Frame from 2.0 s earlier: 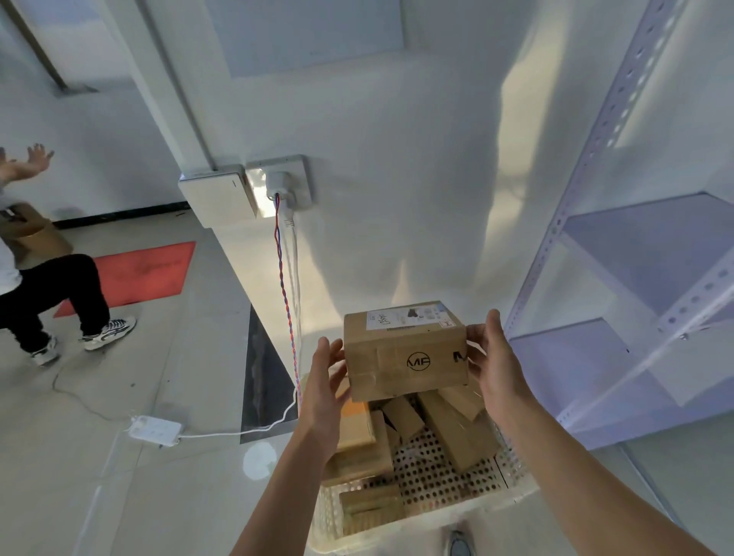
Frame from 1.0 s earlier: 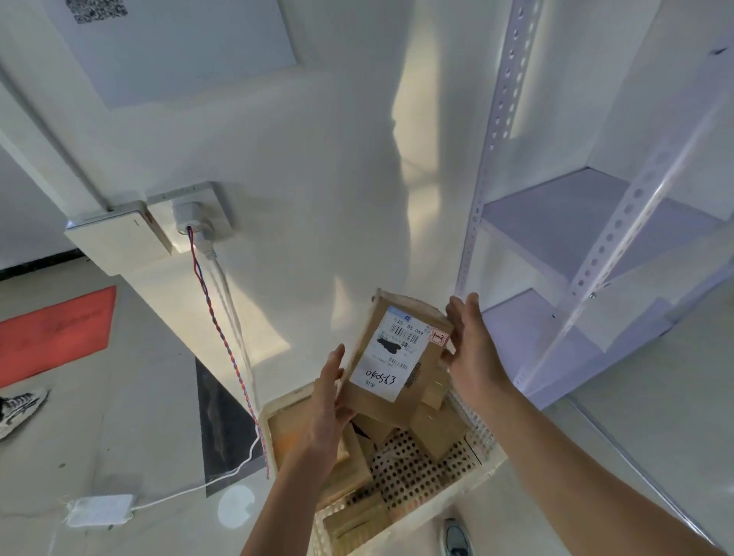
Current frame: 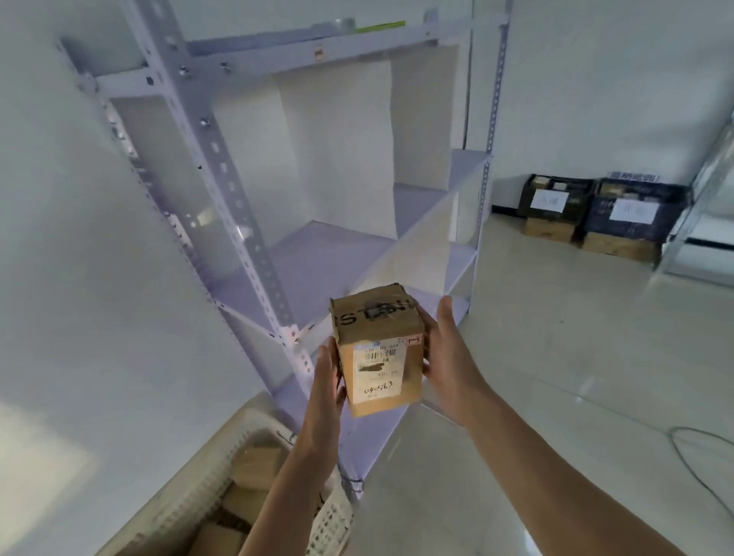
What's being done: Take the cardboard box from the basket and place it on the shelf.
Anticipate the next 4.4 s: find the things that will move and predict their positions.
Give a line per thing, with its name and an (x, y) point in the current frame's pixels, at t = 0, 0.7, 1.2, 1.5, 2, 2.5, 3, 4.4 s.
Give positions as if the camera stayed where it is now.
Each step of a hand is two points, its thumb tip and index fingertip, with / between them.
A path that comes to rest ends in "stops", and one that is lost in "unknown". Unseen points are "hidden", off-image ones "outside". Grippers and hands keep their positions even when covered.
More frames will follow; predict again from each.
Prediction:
small cardboard box with black lettering: (380, 350) (504, 247) (521, 204) (524, 180) (499, 151) (466, 140) (450, 137) (411, 138)
left hand: (331, 342)/(361, 333) (470, 231)/(487, 234) (496, 187)/(504, 193) (506, 163)/(507, 172) (486, 142)/(497, 141) (459, 128)/(454, 139) (455, 120)/(444, 124) (415, 125)/(406, 131)
right hand: (442, 301)/(399, 299) (562, 214)/(525, 217) (564, 174)/(535, 180) (558, 150)/(532, 157) (522, 122)/(499, 131) (484, 114)/(468, 127) (461, 116)/(446, 126) (420, 130)/(414, 129)

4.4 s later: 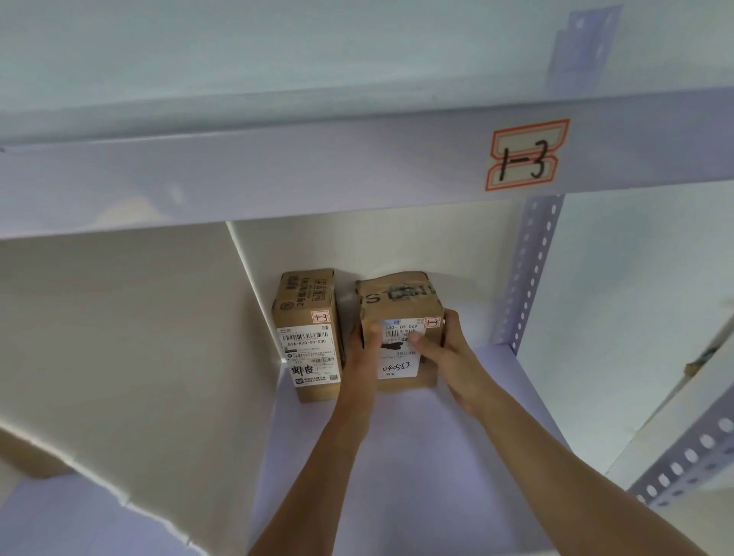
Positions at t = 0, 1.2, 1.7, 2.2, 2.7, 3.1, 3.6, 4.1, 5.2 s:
left hand: (380, 322)/(382, 316) (367, 302)/(387, 313) (364, 369)/(362, 367) outside unknown
right hand: (410, 333)/(422, 316) (430, 286)/(419, 308) (482, 339)/(450, 340) (310, 526)/(282, 505) outside unknown

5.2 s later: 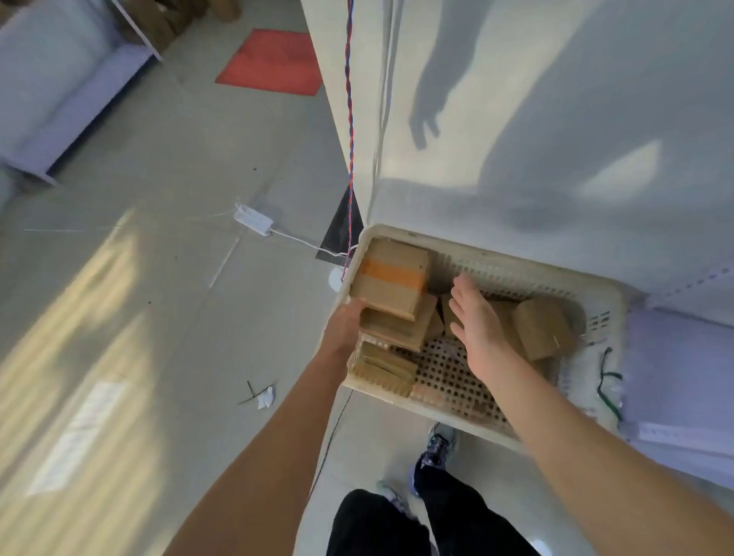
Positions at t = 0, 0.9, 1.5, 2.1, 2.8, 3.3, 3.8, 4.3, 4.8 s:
cardboard box with orange tape: (392, 277) (393, 277) (406, 287) (417, 290) (453, 249) (464, 241) (474, 254) (536, 284) outside
left hand: (362, 301)/(368, 311) (363, 262)/(364, 273) (372, 258)/(376, 273) (363, 247)/(378, 267) (354, 175)/(399, 206) (361, 173)/(394, 198) (390, 174)/(406, 197) (454, 196)/(498, 235) outside
right hand: (461, 275)/(456, 278) (429, 275)/(425, 285) (449, 286)/(448, 297) (476, 271)/(457, 280) (588, 224)/(518, 224) (603, 223)/(533, 224) (640, 221)/(559, 211) outside/(644, 263) outside

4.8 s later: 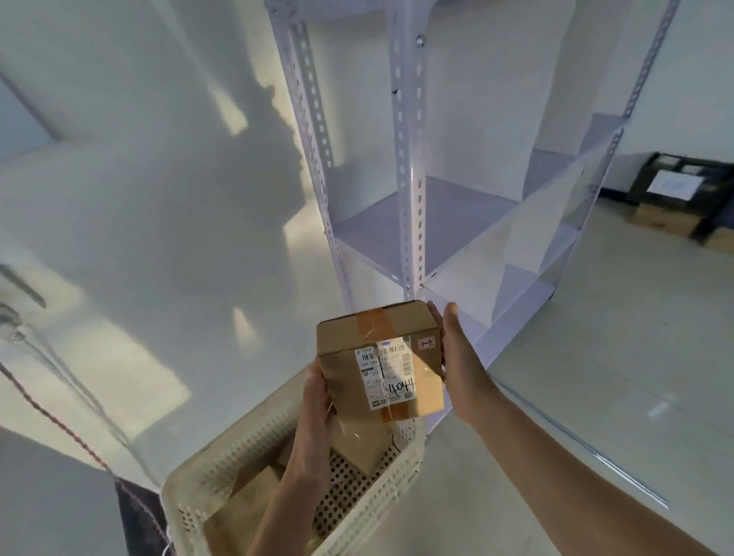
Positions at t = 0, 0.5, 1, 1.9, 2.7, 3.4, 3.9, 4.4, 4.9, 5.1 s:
cardboard box with orange tape: (382, 365) (544, 323) (596, 233) (628, 132) (570, 113) (529, 104) (506, 105) (501, 109) stops
left hand: (312, 368)/(347, 351) (486, 306)/(498, 307) (552, 215)/(543, 222) (600, 127)/(592, 129) (563, 112)/(536, 113) (521, 102)/(491, 110) (499, 105)/(471, 113) (490, 108)/(463, 119) (487, 94)/(462, 119) (485, 98)/(461, 121)
right hand: (448, 311)/(408, 313) (616, 271)/(555, 275) (668, 198)/(621, 200) (659, 101)/(621, 119) (586, 92)/(565, 105) (526, 107)/(522, 95) (501, 110)/(499, 98) (498, 113)/(498, 104) (510, 82)/(492, 102) (503, 93)/(493, 106)

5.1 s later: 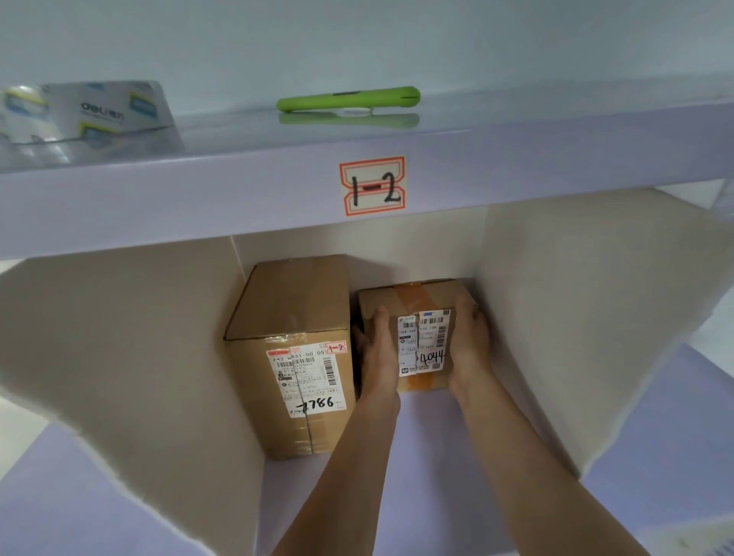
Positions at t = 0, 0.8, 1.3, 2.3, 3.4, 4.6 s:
cardboard box with orange tape: (417, 336) (417, 332) (411, 340) (434, 436) hidden hidden
left hand: (380, 308)/(352, 321) (411, 305)/(355, 323) (399, 329)/(358, 341) outside outside outside
right hand: (459, 301)/(446, 310) (427, 294)/(449, 306) (475, 309)/(450, 316) (363, 550)/(352, 508) outside outside

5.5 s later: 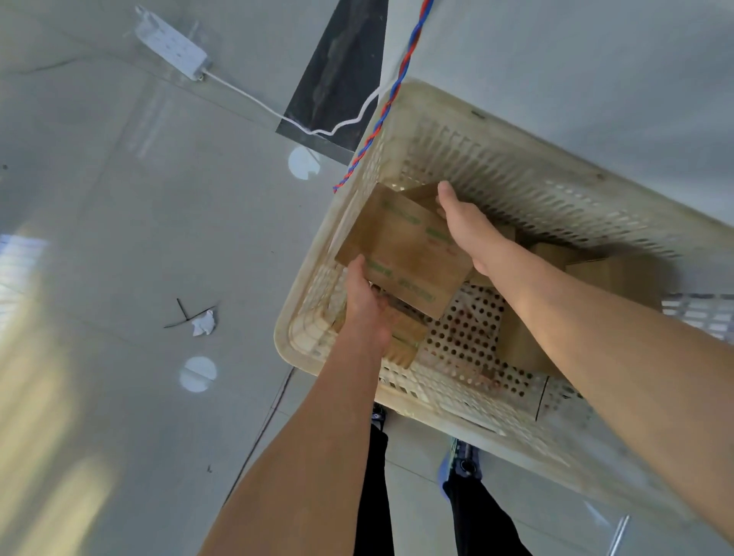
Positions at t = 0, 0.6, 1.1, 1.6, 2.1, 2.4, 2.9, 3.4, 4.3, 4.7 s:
cardboard box with red and green print: (406, 249) (480, 263) outside hidden hidden hidden hidden hidden outside outside
left hand: (370, 255)/(394, 270) (401, 245)/(433, 249) outside/(699, 284) unknown
right hand: (443, 179)/(440, 199) (637, 236)/(558, 249) outside unknown

